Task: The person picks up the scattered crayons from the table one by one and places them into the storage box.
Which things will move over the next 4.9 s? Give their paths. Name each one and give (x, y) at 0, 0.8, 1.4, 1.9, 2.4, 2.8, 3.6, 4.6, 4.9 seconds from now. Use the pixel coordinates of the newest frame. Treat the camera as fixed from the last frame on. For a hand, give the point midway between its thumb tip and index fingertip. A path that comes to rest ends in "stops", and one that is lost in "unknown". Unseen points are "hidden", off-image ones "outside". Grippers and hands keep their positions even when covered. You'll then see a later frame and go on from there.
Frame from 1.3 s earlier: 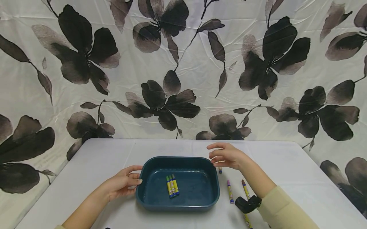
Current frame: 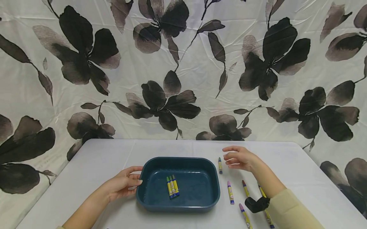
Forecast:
blue-tipped crayon: (220, 165) (220, 165) (220, 165) (220, 166) (220, 165) (220, 160) (208, 158) (193, 169) (188, 172)
right hand: (217, 153) (216, 159) (215, 161) (213, 162) (213, 159) (212, 155) (200, 152) (185, 161) (181, 165)

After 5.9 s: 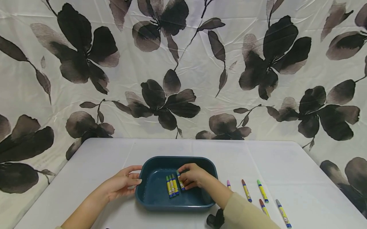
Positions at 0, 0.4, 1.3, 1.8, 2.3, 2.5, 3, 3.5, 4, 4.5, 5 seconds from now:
right hand: (173, 175) (172, 175) (173, 174) (177, 166) (184, 164) (188, 163) (199, 159) (210, 156) (221, 154) (233, 157) (245, 162)

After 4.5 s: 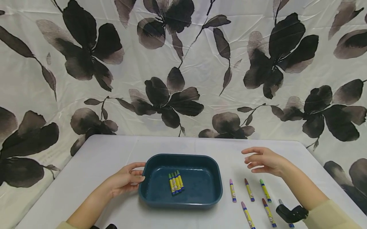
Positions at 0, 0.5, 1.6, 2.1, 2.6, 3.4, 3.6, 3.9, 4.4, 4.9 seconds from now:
light green crayon: (265, 190) (265, 190) (265, 190) (266, 191) (263, 185) (246, 172) (240, 170) (233, 168) (226, 166) (215, 166)
right hand: (236, 156) (248, 161) (256, 182) (254, 184) (254, 179) (235, 165) (229, 162) (223, 160) (216, 158) (205, 159)

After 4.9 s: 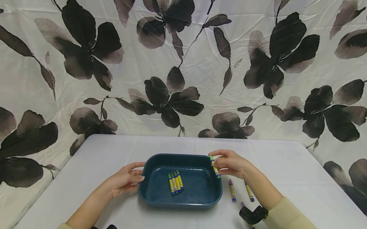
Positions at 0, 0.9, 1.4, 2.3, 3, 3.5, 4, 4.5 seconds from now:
light green crayon: (215, 167) (197, 170) (190, 173) (184, 178) (185, 179) stops
right hand: (205, 159) (189, 162) (181, 165) (176, 170) (176, 173) (180, 167) (195, 156) (211, 161)

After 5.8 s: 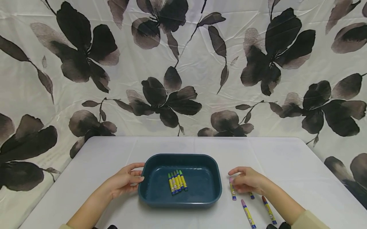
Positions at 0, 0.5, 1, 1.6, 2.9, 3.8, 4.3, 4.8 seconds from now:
pink crayon: (232, 189) (232, 189) (233, 189) (232, 184) (211, 164) (198, 165) (192, 174) (187, 180)
right hand: (223, 178) (223, 181) (222, 182) (221, 176) (202, 157) (190, 158) (182, 167) (177, 173)

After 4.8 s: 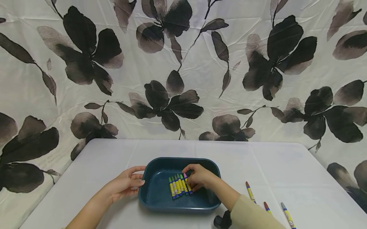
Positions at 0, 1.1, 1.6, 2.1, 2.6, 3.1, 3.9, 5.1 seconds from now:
dark red crayon: (251, 192) (251, 192) (251, 192) (251, 192) (251, 192) (251, 192) (250, 192) (243, 178)
right hand: (179, 177) (199, 156) (222, 156) (234, 162) (243, 172) (246, 182) (239, 187) (233, 172)

